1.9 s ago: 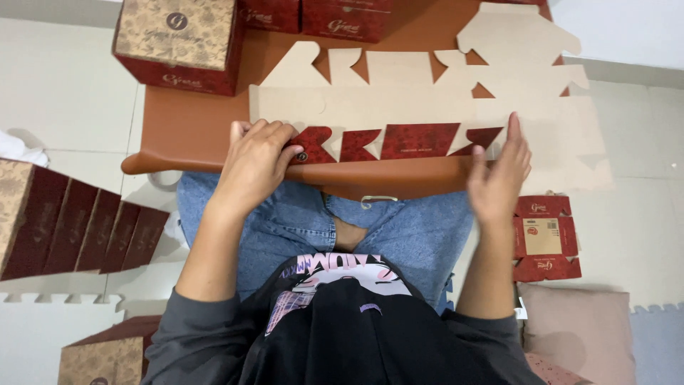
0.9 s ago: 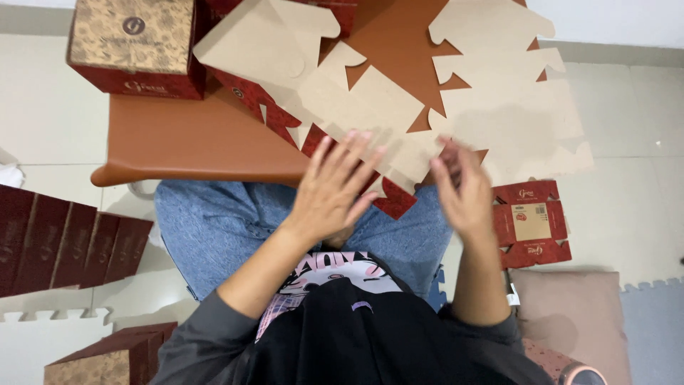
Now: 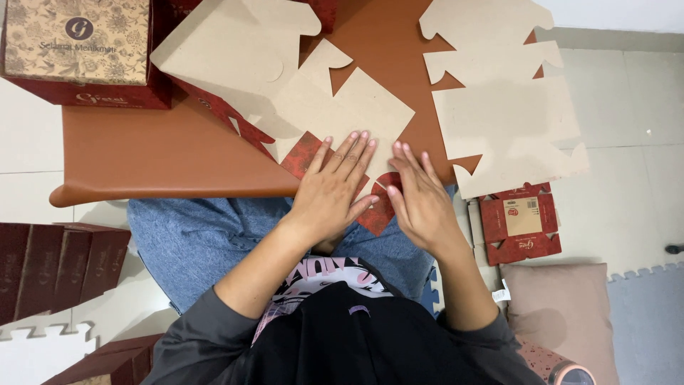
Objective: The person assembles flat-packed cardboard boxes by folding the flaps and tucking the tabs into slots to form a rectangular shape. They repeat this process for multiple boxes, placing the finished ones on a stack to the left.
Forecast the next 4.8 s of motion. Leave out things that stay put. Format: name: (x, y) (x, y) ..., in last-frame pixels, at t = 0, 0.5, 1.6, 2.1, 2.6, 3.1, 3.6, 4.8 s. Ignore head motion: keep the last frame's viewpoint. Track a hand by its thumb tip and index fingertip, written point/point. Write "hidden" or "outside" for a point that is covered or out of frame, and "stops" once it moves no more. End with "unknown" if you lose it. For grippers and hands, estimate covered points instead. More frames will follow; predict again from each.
red and tan folding cardboard box: (321, 120) (315, 119) (303, 126) (305, 117) (296, 118) (296, 120) (301, 114) (316, 131)
left hand: (381, 198)/(374, 144) (381, 203)/(372, 135) (375, 208)/(351, 126) (377, 209)/(344, 145) (376, 208)/(344, 146) (374, 207)/(345, 148) (376, 209)/(344, 149) (318, 197)/(302, 150)
right hand: (389, 186)/(389, 162) (397, 155)/(414, 105) (385, 162)/(359, 142) (357, 100)/(351, 74) (333, 91)/(319, 78) (293, 108)/(280, 81) (301, 84)/(300, 43) (458, 105)/(457, 79)

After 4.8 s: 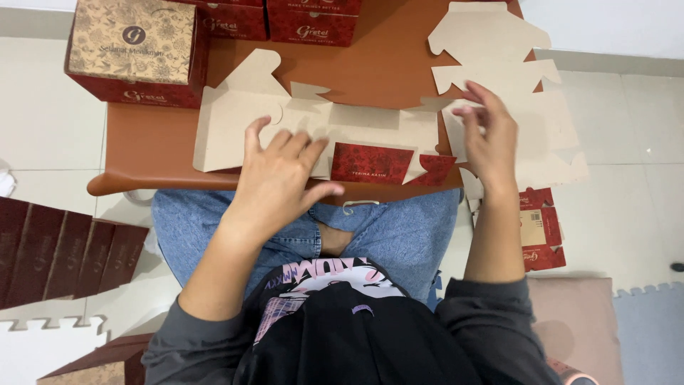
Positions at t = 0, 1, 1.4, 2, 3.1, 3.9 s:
red and tan folding cardboard box: (337, 128) (333, 133) (332, 131) (380, 167) (312, 113) (314, 108)
left hand: (336, 190)/(323, 145) (373, 163)/(375, 167) (384, 176)/(387, 179) (361, 220)/(363, 228) (285, 185)/(282, 185) (304, 165)/(305, 159)
right hand: (465, 111)/(465, 87) (413, 176)/(410, 172) (428, 168)/(406, 166) (466, 235)/(454, 231) (318, 157)/(317, 158) (377, 130)/(369, 109)

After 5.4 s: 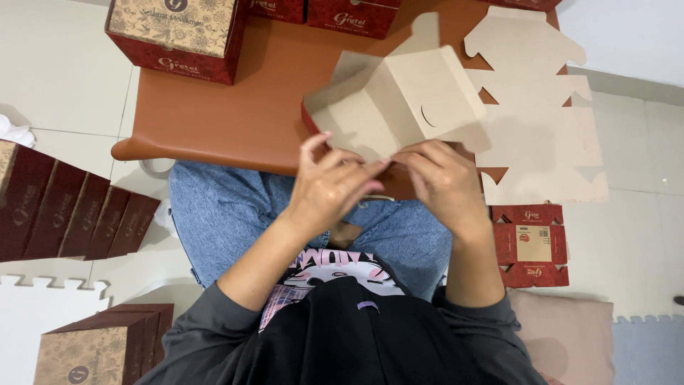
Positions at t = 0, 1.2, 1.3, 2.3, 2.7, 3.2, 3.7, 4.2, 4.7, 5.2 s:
red and tan folding cardboard box: (379, 112) (386, 137) (380, 122) (384, 121) (386, 114) (376, 117) (376, 107) (403, 139) (398, 139) (392, 135)
left hand: (380, 184)/(386, 166) (355, 178)/(346, 173) (353, 166)/(345, 160) (384, 165)/(381, 164) (361, 178)/(366, 160) (289, 108)/(288, 100) (300, 44)/(298, 30) (378, 148)/(321, 76) (387, 192)/(341, 113) (364, 178)/(353, 129)
right hand: (408, 157)/(397, 162) (468, 159)/(451, 154) (469, 151)/(444, 136) (408, 176)/(400, 169) (406, 172)/(398, 162) (467, 106)/(451, 85) (413, 2)/(411, 2) (437, 129)/(458, 112) (432, 172)/(452, 116) (433, 170)/(449, 128)

